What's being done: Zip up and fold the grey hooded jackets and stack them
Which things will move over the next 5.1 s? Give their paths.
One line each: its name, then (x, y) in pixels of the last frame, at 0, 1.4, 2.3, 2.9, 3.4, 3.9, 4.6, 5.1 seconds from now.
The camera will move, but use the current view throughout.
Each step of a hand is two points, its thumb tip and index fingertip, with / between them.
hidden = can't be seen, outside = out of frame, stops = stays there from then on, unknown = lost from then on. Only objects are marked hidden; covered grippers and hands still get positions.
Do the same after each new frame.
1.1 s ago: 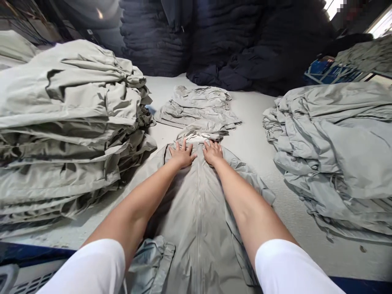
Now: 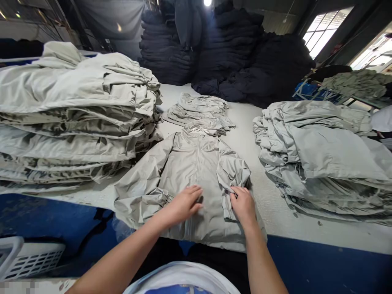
grey hooded jacket: (196, 181) (196, 185) (195, 182) (202, 180) (213, 180) (199, 179) (198, 181) (196, 186)
left hand: (201, 207)/(203, 190) (181, 174)/(185, 170) (170, 185)/(175, 177) (129, 182)/(129, 173) (174, 205)/(179, 200) (171, 176)/(172, 173) (178, 166)/(177, 154) (166, 167)/(155, 155)
right hand: (231, 191)/(228, 187) (225, 164)/(223, 161) (215, 174)/(215, 165) (139, 186)/(136, 174) (160, 175)/(152, 158) unknown

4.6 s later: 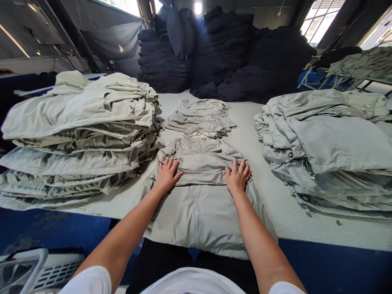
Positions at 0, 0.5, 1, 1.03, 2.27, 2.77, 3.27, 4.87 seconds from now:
grey hooded jacket: (201, 185) (199, 190) (199, 194) (199, 195) (234, 149) outside (368, 109) (317, 117)
left hand: (179, 172)/(177, 160) (168, 174)/(157, 163) (171, 178)/(161, 171) (171, 178)/(161, 171) (206, 132)/(205, 133) outside/(372, 1) (319, 82)/(302, 83) (197, 136)/(197, 132)
right hand: (227, 167)/(234, 160) (228, 177)/(241, 164) (225, 182)/(241, 175) (226, 182)/(240, 176) (276, 144)/(276, 139) unknown

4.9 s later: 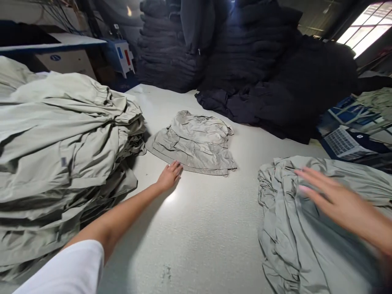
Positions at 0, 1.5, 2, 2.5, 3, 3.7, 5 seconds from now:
grey hooded jacket: (195, 145) (195, 141) outside (173, 268) (167, 262) outside outside
left hand: (179, 176)/(183, 167) (138, 112)/(144, 110) outside outside/(124, 279) outside/(119, 275) outside unknown
right hand: (277, 183)/(282, 165) (258, 148)/(250, 139) outside (179, 275)/(185, 255) (178, 268)/(180, 249) outside outside

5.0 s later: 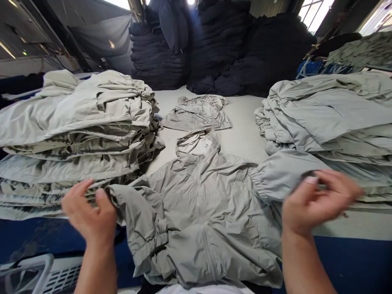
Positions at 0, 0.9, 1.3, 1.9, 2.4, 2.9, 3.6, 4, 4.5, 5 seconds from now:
grey hooded jacket: (201, 208) (199, 202) (198, 188) (197, 177) (197, 178) (197, 178) (195, 176) (196, 178) (197, 185) (198, 187)
right hand: (296, 177)/(298, 167) (203, 166)/(203, 159) (208, 150)/(204, 149) (201, 151)/(201, 153) (200, 152)/(200, 154) (200, 150)/(200, 152) (195, 160)/(195, 163) (194, 157)/(195, 162) (198, 155)/(205, 161) (203, 154)/(204, 156)

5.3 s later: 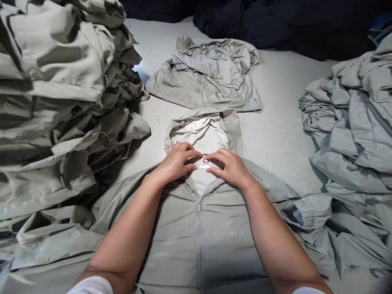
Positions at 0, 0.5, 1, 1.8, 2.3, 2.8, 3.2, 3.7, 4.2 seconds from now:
left hand: (195, 166)/(203, 156) (201, 159)/(204, 155) (200, 158)/(202, 157) (202, 156)/(201, 160) (205, 156)/(205, 159) (205, 157)/(202, 161) (206, 157)/(202, 161) (199, 157)/(200, 156) (186, 158)/(190, 155)
right hand: (207, 167)/(206, 159) (208, 161)/(208, 159) (213, 160)/(208, 160) (212, 159)/(212, 159) (210, 157)/(212, 161) (211, 156)/(214, 160) (212, 156)/(215, 160) (209, 159)/(211, 160) (213, 159)/(216, 159)

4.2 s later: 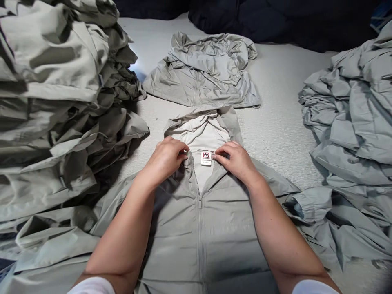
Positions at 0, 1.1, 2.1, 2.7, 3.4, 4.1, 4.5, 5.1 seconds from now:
grey hooded jacket: (200, 220) (201, 220) (200, 220) (199, 222) (200, 221) (201, 213) (205, 188) (204, 206)
left hand: (186, 156)/(189, 153) (200, 156)/(204, 150) (200, 155)/(204, 153) (200, 154)/(204, 153) (200, 154)/(204, 153) (203, 149)/(203, 146) (206, 120)/(207, 120) (197, 173)/(203, 160)
right hand: (212, 156)/(215, 156) (209, 154)/(211, 157) (201, 188)/(209, 187) (201, 197)/(203, 195) (208, 169)/(205, 170) (213, 142)/(211, 143) (215, 117)/(213, 117) (211, 179)/(208, 157)

